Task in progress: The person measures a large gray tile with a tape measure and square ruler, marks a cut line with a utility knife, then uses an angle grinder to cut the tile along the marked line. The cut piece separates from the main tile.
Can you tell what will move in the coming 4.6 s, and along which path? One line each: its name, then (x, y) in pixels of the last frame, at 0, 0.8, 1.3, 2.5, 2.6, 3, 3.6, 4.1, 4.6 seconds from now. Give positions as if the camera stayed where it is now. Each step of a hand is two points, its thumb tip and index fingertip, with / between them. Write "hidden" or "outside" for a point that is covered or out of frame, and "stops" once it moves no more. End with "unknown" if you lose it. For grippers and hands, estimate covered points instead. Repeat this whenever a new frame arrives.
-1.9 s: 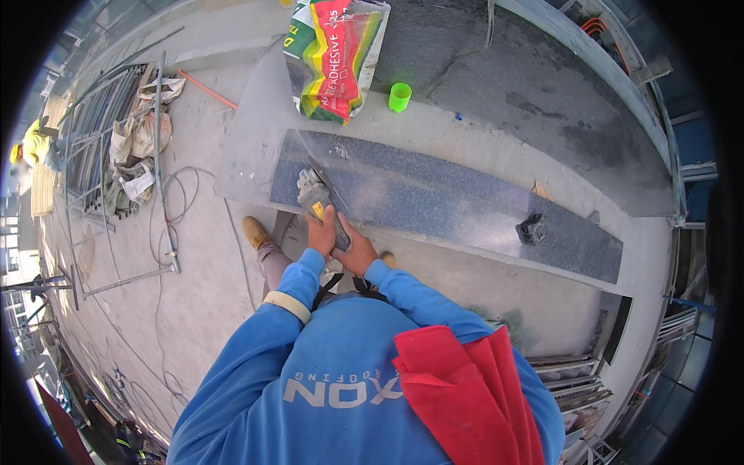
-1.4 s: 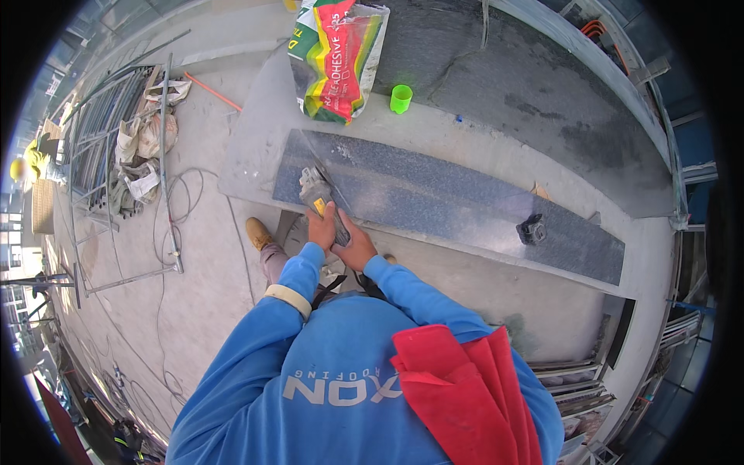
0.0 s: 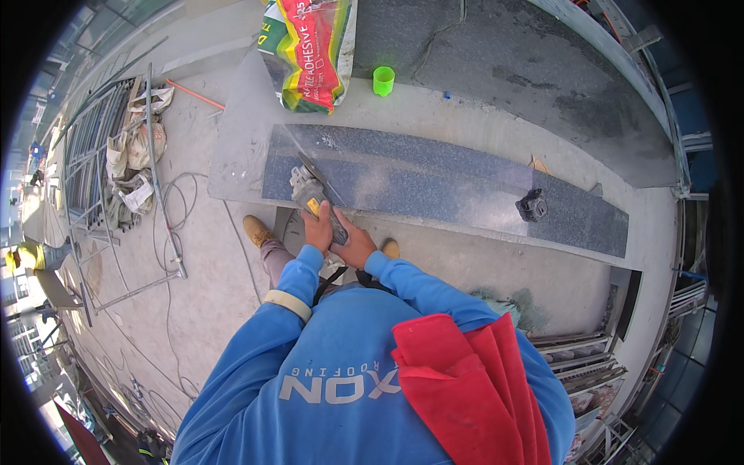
gray angle grinder with yellow label: (315, 202) (322, 209) (323, 210) (319, 201) (321, 205) (326, 212) (322, 205) (347, 204) (349, 242)
left hand: (323, 202)/(311, 205) (330, 209)/(320, 212) (330, 212)/(320, 214) (325, 201)/(315, 206) (326, 206)/(317, 210) (334, 213)/(323, 214) (329, 204)/(317, 208) (346, 205)/(344, 215) (351, 237)/(343, 243)
right hand: (329, 248)/(338, 205) (338, 258)/(346, 215) (339, 258)/(347, 216) (335, 249)/(342, 205) (338, 254)/(345, 210) (342, 261)/(350, 218) (337, 250)/(345, 209) (365, 256)/(366, 212) (377, 293)/(376, 244)

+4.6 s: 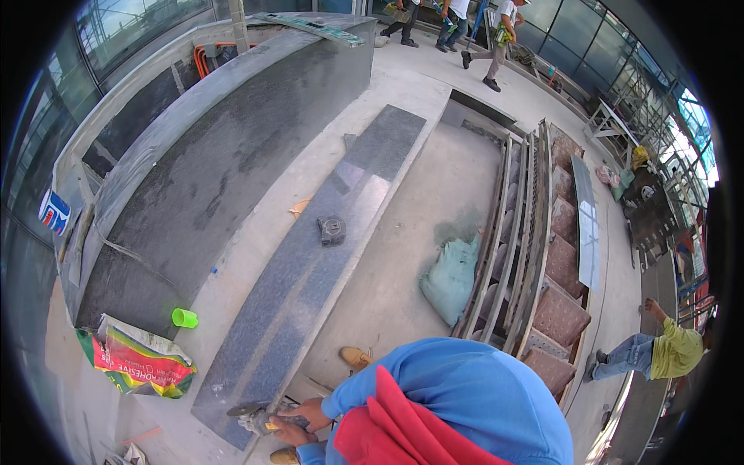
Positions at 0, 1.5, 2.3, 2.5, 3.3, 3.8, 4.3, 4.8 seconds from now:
gray angle grinder with yellow label: (269, 422) (252, 421) (256, 417) (253, 417) (257, 420) (263, 419) stops
left hand: (268, 416)/(277, 417) (252, 416)/(253, 417) (260, 414)/(261, 417) (256, 414)/(258, 417) (262, 416)/(262, 417) (268, 416)/(267, 416) stops
right hand: (312, 429)/(275, 410) (288, 431)/(259, 410) (294, 429)/(265, 408) (290, 429)/(261, 408) (298, 432)/(268, 410) (304, 430)/(274, 409) stops

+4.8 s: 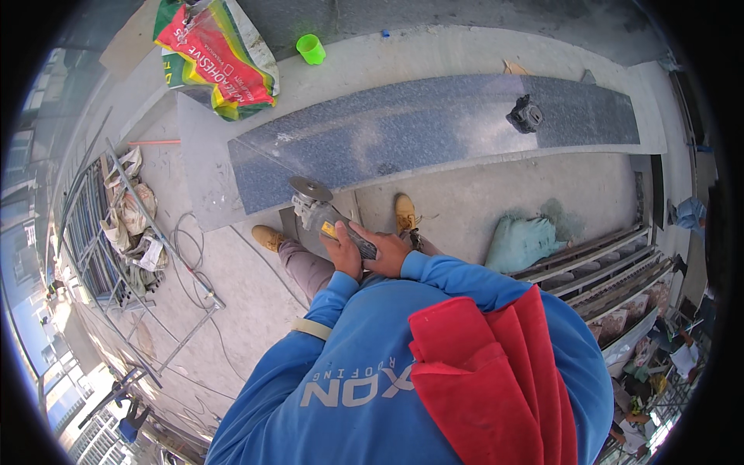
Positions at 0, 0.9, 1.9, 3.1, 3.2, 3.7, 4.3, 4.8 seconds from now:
gray angle grinder with yellow label: (328, 222) (324, 221) (320, 217) (310, 209) (312, 214) (316, 208) (300, 219) (301, 226)
triangular gray tile piece: (259, 186) (259, 186) (259, 186) (259, 185) (259, 191) (220, 192) (205, 180) (205, 180)
left hand: (335, 223)/(331, 221) (331, 221)/(326, 219) (325, 217)/(321, 217) (247, 202)/(257, 207) (248, 203)/(254, 208) (200, 211)/(206, 208) (275, 234)/(297, 225) (273, 229)/(301, 211)
right hand: (366, 266)/(352, 220) (361, 263)/(348, 218) (354, 260)/(343, 215) (337, 259)/(337, 212) (336, 263)/(338, 215) (338, 261)/(342, 215) (331, 258)/(322, 215) (332, 261)/(319, 223)

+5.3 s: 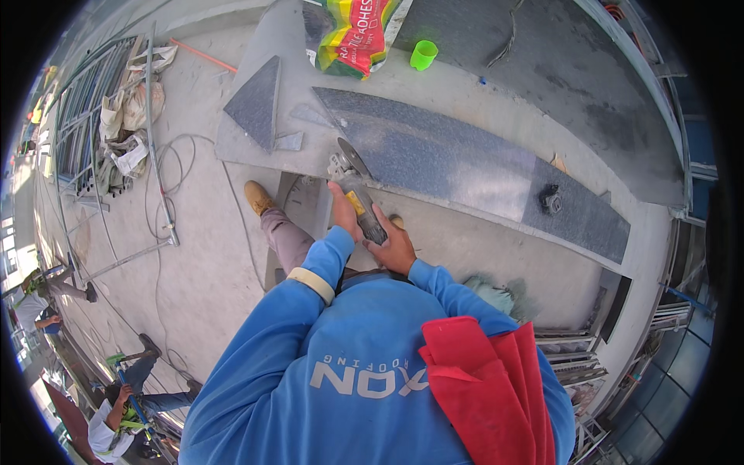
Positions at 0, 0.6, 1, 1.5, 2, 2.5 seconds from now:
gray angle grinder with yellow label: (355, 196) (363, 203) (369, 207) (373, 212) (374, 215) (369, 207)
left hand: (328, 183)/(356, 184) (336, 191)/(364, 193) (341, 196)/(367, 197) (346, 201)/(368, 204) (346, 204)/(367, 205) (342, 197)/(366, 200)
right hand: (368, 243)/(376, 202) (375, 251)/(385, 210) (382, 256)/(390, 215) (387, 260)/(394, 220) (388, 261)/(396, 221) (382, 256)/(390, 215)

